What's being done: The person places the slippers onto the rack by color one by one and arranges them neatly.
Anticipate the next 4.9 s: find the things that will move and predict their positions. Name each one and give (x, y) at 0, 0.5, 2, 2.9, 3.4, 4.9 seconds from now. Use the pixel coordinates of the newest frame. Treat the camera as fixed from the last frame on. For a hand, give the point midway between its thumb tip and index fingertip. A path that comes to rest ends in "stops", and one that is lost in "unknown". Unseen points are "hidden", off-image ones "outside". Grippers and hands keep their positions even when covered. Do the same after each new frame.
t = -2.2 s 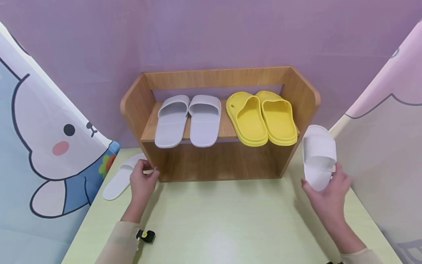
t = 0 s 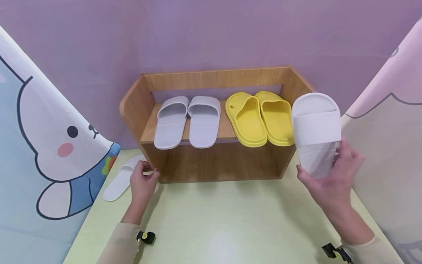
white slide slipper: (316, 136) (290, 143) (231, 178) (229, 180) (233, 176) (256, 158)
right hand: (320, 154) (298, 160) (247, 188) (243, 190) (246, 185) (260, 170)

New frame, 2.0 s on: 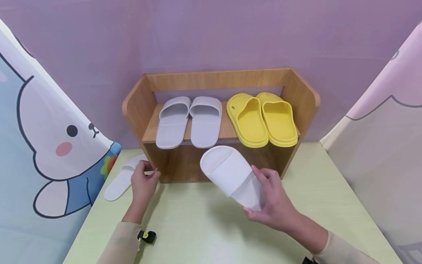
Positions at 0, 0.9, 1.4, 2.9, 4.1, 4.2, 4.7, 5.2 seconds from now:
white slide slipper: (233, 177) (230, 180) (234, 176) (256, 159) stops
right hand: (248, 188) (244, 190) (246, 185) (260, 170) (257, 169) stops

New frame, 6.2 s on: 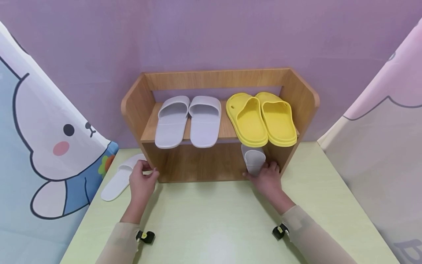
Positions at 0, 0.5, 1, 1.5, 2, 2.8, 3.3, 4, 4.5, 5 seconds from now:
left hand: (153, 168) (153, 167) (152, 168) (153, 167) (153, 168) (153, 168) (152, 168) (152, 168) (152, 167) (141, 173)
right hand: (255, 170) (257, 172) (265, 177) (277, 176) (285, 171) (287, 163) stops

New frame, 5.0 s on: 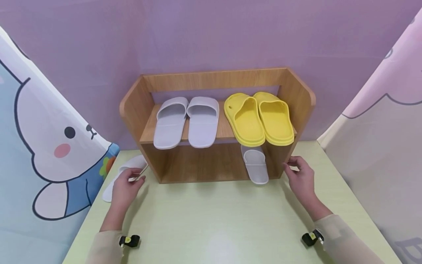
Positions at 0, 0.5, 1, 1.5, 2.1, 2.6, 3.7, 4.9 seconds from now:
white slide slipper: (127, 174) (127, 174) (127, 174) (127, 177) (128, 176) (127, 177) (116, 160) (104, 154)
left hand: (141, 174) (131, 179) (121, 181) (118, 184) (120, 186) (117, 185) (108, 175) (103, 170)

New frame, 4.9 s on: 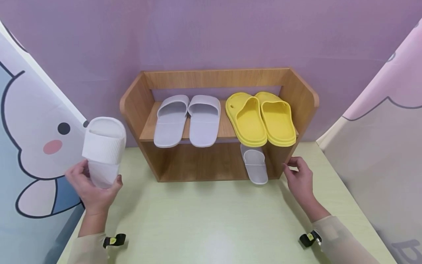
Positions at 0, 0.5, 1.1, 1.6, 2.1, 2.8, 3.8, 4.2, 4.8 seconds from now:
white slide slipper: (104, 152) (122, 153) (148, 154) (163, 157) (185, 164) (206, 173) (215, 173) (217, 172) (220, 166)
left hand: (100, 168) (113, 168) (134, 167) (149, 169) (167, 175) (186, 184) (201, 183) (204, 179) (210, 174)

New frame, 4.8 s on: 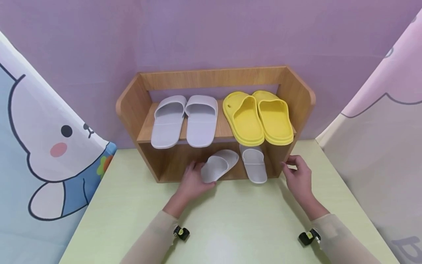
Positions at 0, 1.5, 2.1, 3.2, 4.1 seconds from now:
white slide slipper: (219, 166) (226, 156) (227, 158) (233, 162) (233, 162)
left hand: (208, 174) (220, 166) (222, 166) (231, 175) (230, 175)

